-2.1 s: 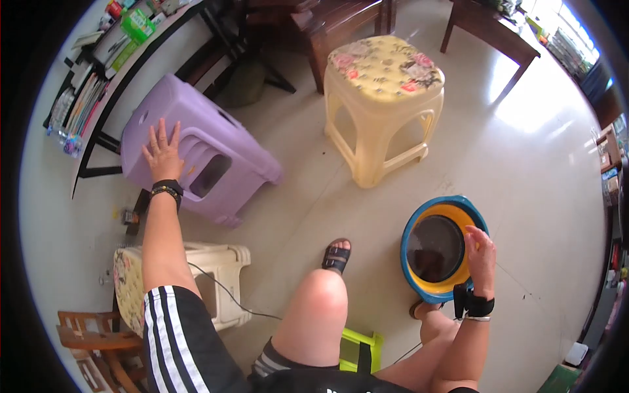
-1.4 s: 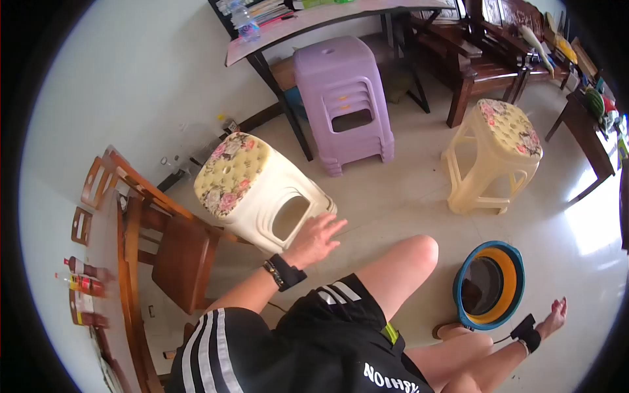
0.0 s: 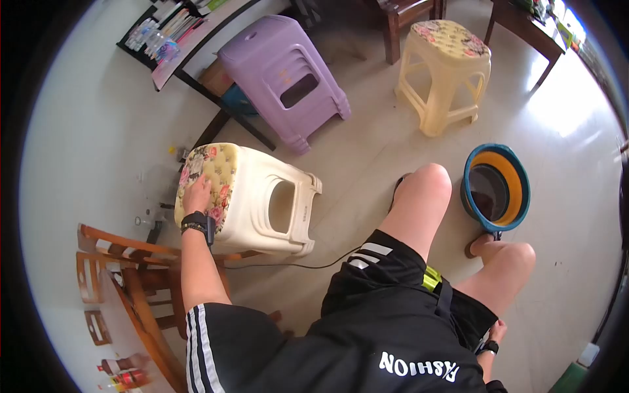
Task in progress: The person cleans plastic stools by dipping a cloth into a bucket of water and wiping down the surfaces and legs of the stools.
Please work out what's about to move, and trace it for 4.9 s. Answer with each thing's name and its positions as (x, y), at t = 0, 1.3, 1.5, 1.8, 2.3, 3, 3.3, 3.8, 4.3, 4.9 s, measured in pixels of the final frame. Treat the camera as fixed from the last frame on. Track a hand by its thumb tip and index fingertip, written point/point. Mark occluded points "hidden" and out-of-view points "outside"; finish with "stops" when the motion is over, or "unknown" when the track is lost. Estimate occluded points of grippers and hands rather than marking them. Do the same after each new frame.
cream plastic stool with floral seat: (244, 199) (239, 195) (228, 195) (216, 187) (235, 92) (444, 56) (455, 63) (501, 86) (502, 132) (457, 128)
blue and orange collapsible bucket: (495, 189) (495, 189) (495, 189) (495, 189) (495, 189) (495, 189) (495, 189) (496, 198) (500, 206) (500, 204)
left hand: (210, 183)/(204, 172) (190, 162)/(187, 154) (172, 153)/(174, 143) (142, 140)/(148, 128) unknown
right hand: (495, 319)/(492, 319) (486, 329)/(484, 327) (486, 319)/(485, 317) (488, 310)/(487, 309) (470, 323)/(469, 321) (525, 284)/(525, 281) (520, 240)/(521, 237) (514, 233)/(516, 227) (514, 245)/(519, 241) (519, 244)/(516, 236)

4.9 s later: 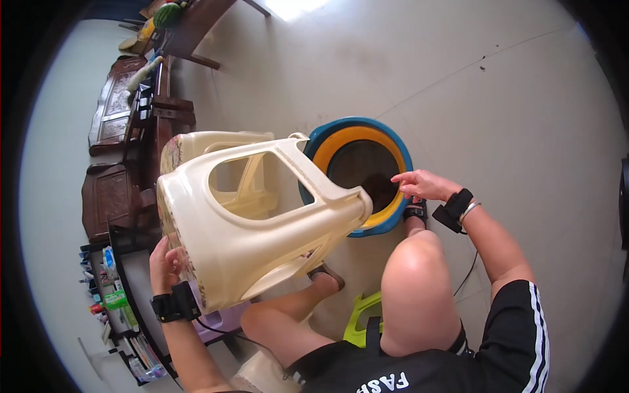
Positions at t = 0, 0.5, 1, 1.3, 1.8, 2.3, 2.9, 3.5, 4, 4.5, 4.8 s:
cream plastic stool with floral seat: (251, 218) (264, 204) (262, 205) (266, 210) (262, 195) (271, 192) (267, 197) (271, 195) (271, 203) stops
dark brown cloth: (379, 190) hidden hidden hidden (362, 155) (368, 167) (363, 171) (365, 174) (368, 175) (372, 177) (367, 175)
left hand: (160, 237)/(172, 241) (198, 229)/(192, 220) (242, 277)/(209, 249) (249, 285)/(217, 268) (254, 255)/(216, 233) (265, 252)/(224, 234) (262, 255)/(224, 241) (265, 253)/(225, 236) (256, 263)/(219, 254) stops
right hand: (401, 190)/(392, 183) (362, 176)/(361, 176) (380, 175)/(368, 167) (381, 190)/(380, 184) (367, 163)/(368, 157) (376, 168)/(372, 167) (365, 180)/(359, 177) (369, 180)/(361, 179) (370, 176)/(363, 175) (373, 178)/(367, 179) (371, 179)/(361, 175)

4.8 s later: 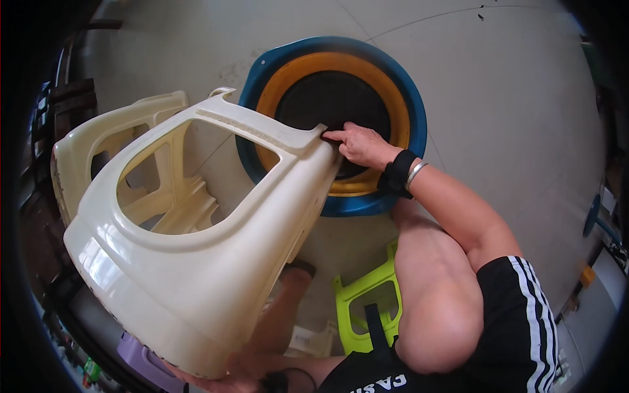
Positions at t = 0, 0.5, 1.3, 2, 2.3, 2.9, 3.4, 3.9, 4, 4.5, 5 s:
cream plastic stool with floral seat: (199, 228) (201, 231) (202, 240) (214, 245) (204, 246) (203, 248) (203, 249) (194, 233) (197, 230) (200, 223) (201, 233)
dark brown cloth: (332, 136) (340, 136) (324, 138) (330, 183) (319, 148) (312, 152) (334, 133) (346, 133) (344, 128) (312, 137) (323, 108)
left hand: (221, 354)/(164, 357) (217, 356)/(162, 353) (223, 354)/(168, 354) (227, 354)/(175, 358) (234, 354)/(175, 355) (230, 350)/(171, 354) (231, 349)/(171, 352) (243, 351)/(179, 352) (249, 351)/(185, 354) stops
right hand: (343, 144)/(325, 137) (350, 139)/(343, 135) (336, 146)/(322, 141) (329, 184)/(320, 175) (318, 173)/(301, 160) (309, 180)/(288, 175) (347, 146)/(334, 139) (352, 129)/(347, 125) (345, 124)/(337, 112) (309, 144)/(295, 132) (333, 116)/(324, 108)

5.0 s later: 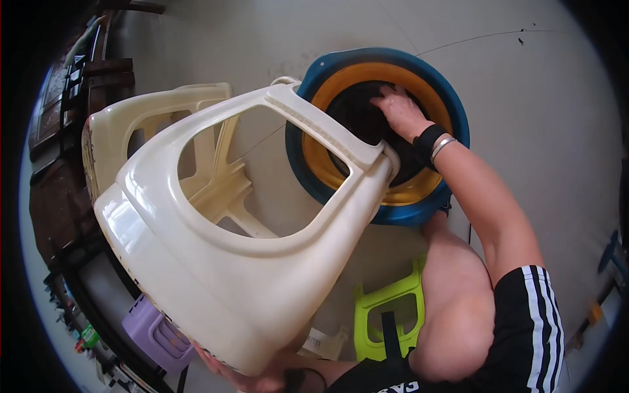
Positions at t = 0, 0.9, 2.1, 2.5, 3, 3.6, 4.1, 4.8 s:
cream plastic stool with floral seat: (238, 224) (224, 237) (234, 237) (236, 229) (235, 232) (239, 226) (236, 235) (242, 226)
dark brown cloth: (374, 110) (282, 102) (385, 143) (389, 128) (338, 133) (401, 131) (399, 161) (391, 170)
left hand: (266, 350)/(203, 344) (269, 350)/(203, 350) (264, 358)/(200, 348) (258, 354)/(200, 349) (262, 357)/(202, 349) (250, 348)/(197, 350) (253, 353)/(202, 361) (256, 350)/(195, 345)
right hand: (383, 119)/(374, 110) (286, 101)/(274, 99) (410, 137)/(400, 139) (401, 148)/(388, 138) (342, 128)/(333, 119) (414, 134)/(406, 124) (406, 158)/(397, 152) (395, 161)/(390, 161)

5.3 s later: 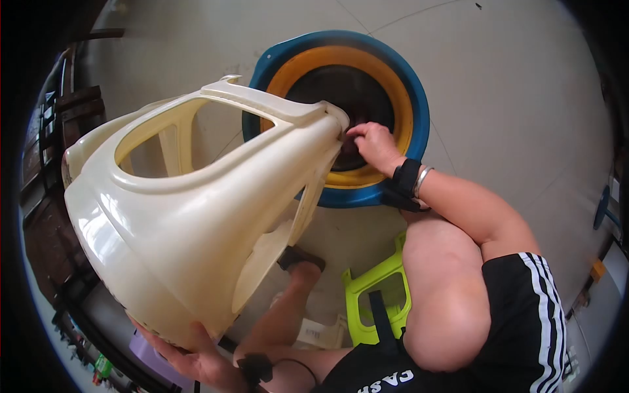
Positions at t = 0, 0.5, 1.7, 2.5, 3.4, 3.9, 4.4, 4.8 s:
cream plastic stool with floral seat: (197, 208) (205, 202) (192, 219) (169, 207) (179, 197) (179, 199) hidden hidden
dark brown cloth: (351, 145) (355, 136) hidden (332, 129) (350, 136) (339, 116) (331, 134) (323, 114)
left hand: (182, 324)/(138, 311) (169, 314)/(126, 299) (167, 335)/(148, 324) (187, 352)/(167, 333) (160, 343)/(172, 307) (166, 345)/(177, 311) unknown
right hand: (354, 139)/(348, 135) (362, 134)/(361, 133) (335, 121)/(327, 124) (264, 32)/(252, 31) (356, 135)/(348, 132) (330, 105)/(331, 102) (315, 118)/(320, 120) (315, 89)/(320, 93)

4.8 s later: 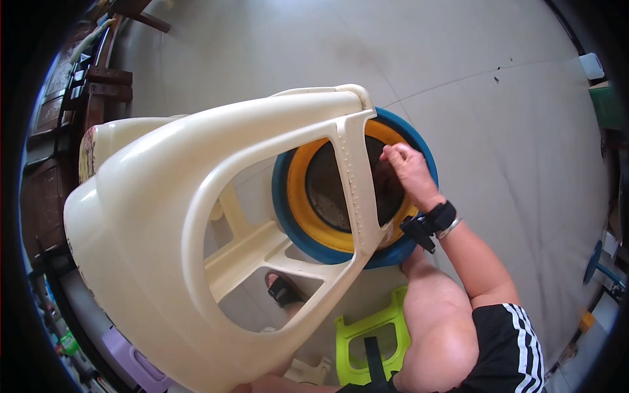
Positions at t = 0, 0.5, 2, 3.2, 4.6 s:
dark brown cloth: (387, 179) (373, 125) (378, 132) (426, 137) (423, 122)
right hand: (383, 154)/(383, 158) (366, 99)/(362, 98) (366, 96)/(371, 93) (420, 120)/(418, 114) (418, 104)/(422, 103)

